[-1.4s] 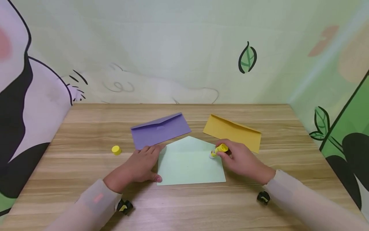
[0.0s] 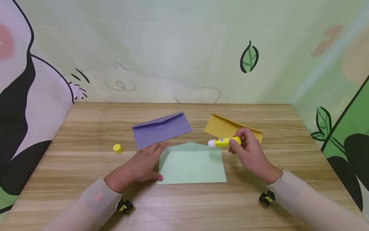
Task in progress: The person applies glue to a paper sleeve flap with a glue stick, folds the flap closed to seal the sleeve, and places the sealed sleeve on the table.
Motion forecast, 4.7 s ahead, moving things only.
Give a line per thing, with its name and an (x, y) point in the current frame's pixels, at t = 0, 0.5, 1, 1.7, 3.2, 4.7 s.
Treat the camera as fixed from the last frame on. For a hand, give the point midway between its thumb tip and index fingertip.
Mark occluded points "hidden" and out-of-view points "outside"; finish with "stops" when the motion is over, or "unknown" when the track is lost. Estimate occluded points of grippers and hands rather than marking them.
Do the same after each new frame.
yellow glue stick: (225, 142) (233, 140) (235, 143) (234, 147) (231, 147) (235, 146)
left hand: (167, 156) (172, 148) (181, 154) (183, 162) (200, 165) (207, 153)
right hand: (226, 137) (234, 134) (232, 136) (231, 139) (228, 139) (231, 139)

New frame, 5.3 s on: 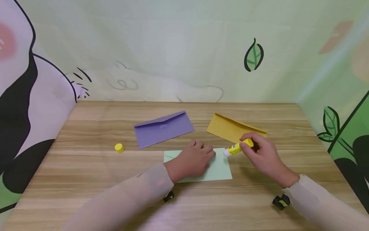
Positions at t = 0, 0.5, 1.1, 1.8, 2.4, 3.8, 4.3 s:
left hand: (207, 156) (205, 160) (195, 161) (188, 162) (184, 161) (176, 161) (175, 161)

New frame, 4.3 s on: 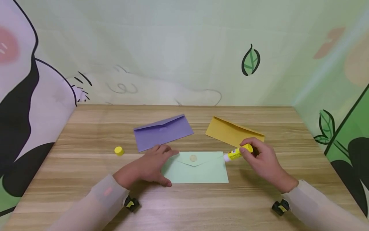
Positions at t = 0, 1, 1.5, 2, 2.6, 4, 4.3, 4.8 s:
yellow glue stick: (238, 153) (238, 149) (239, 149) (243, 148) (243, 148) (243, 146) stops
light green envelope: (194, 167) (217, 167) (235, 165) (238, 159) (240, 157) (265, 162) stops
left hand: (175, 164) (197, 166) (212, 164) (216, 157) (210, 167) (232, 174) (231, 174) (200, 156)
right hand: (233, 145) (234, 142) (235, 141) (239, 140) (239, 141) (239, 138) stops

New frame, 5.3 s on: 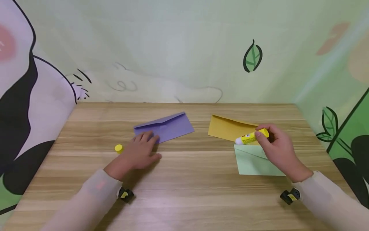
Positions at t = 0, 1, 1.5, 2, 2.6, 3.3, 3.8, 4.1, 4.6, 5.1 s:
yellow glue stick: (252, 137) (247, 141) (246, 143) (245, 144) (241, 144) (240, 145) (240, 145) (239, 145) (238, 145) (234, 144)
purple envelope: (164, 130) (183, 145) (182, 152) (185, 161) (187, 162) (189, 162) stops
left hand: (160, 143) (169, 156) (167, 164) (169, 171) (167, 164) (165, 163) (166, 160) (165, 157) stops
right hand: (247, 131) (243, 134) (242, 135) (241, 136) (237, 136) (236, 137) (236, 137) (236, 137) (234, 137) (230, 137)

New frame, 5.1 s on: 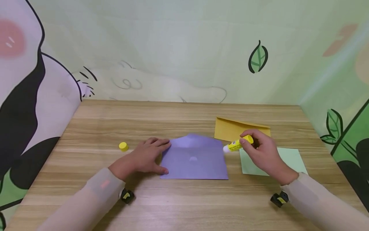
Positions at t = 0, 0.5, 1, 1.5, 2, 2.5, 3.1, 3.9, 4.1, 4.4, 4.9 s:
yellow glue stick: (238, 144) (219, 141) (180, 147) (170, 148) (169, 148) (186, 148) (209, 147) (209, 146) (196, 145) (180, 146) (173, 146)
right hand: (234, 137) (215, 136) (178, 142) (165, 144) (166, 145) (182, 144) (204, 143) (203, 143) (191, 143) (176, 143) (170, 143)

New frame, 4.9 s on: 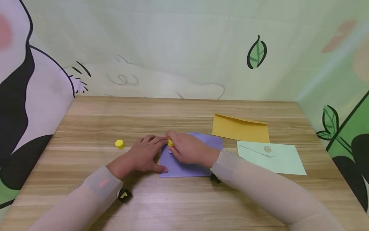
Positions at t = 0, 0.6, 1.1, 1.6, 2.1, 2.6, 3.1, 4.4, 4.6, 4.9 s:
yellow glue stick: (171, 144) (209, 142) (217, 142) (183, 144) (176, 145) (208, 145) (225, 143) (235, 144) stops
right hand: (168, 141) (203, 140) (210, 139) (179, 141) (173, 142) (202, 142) (217, 140) (229, 141) stops

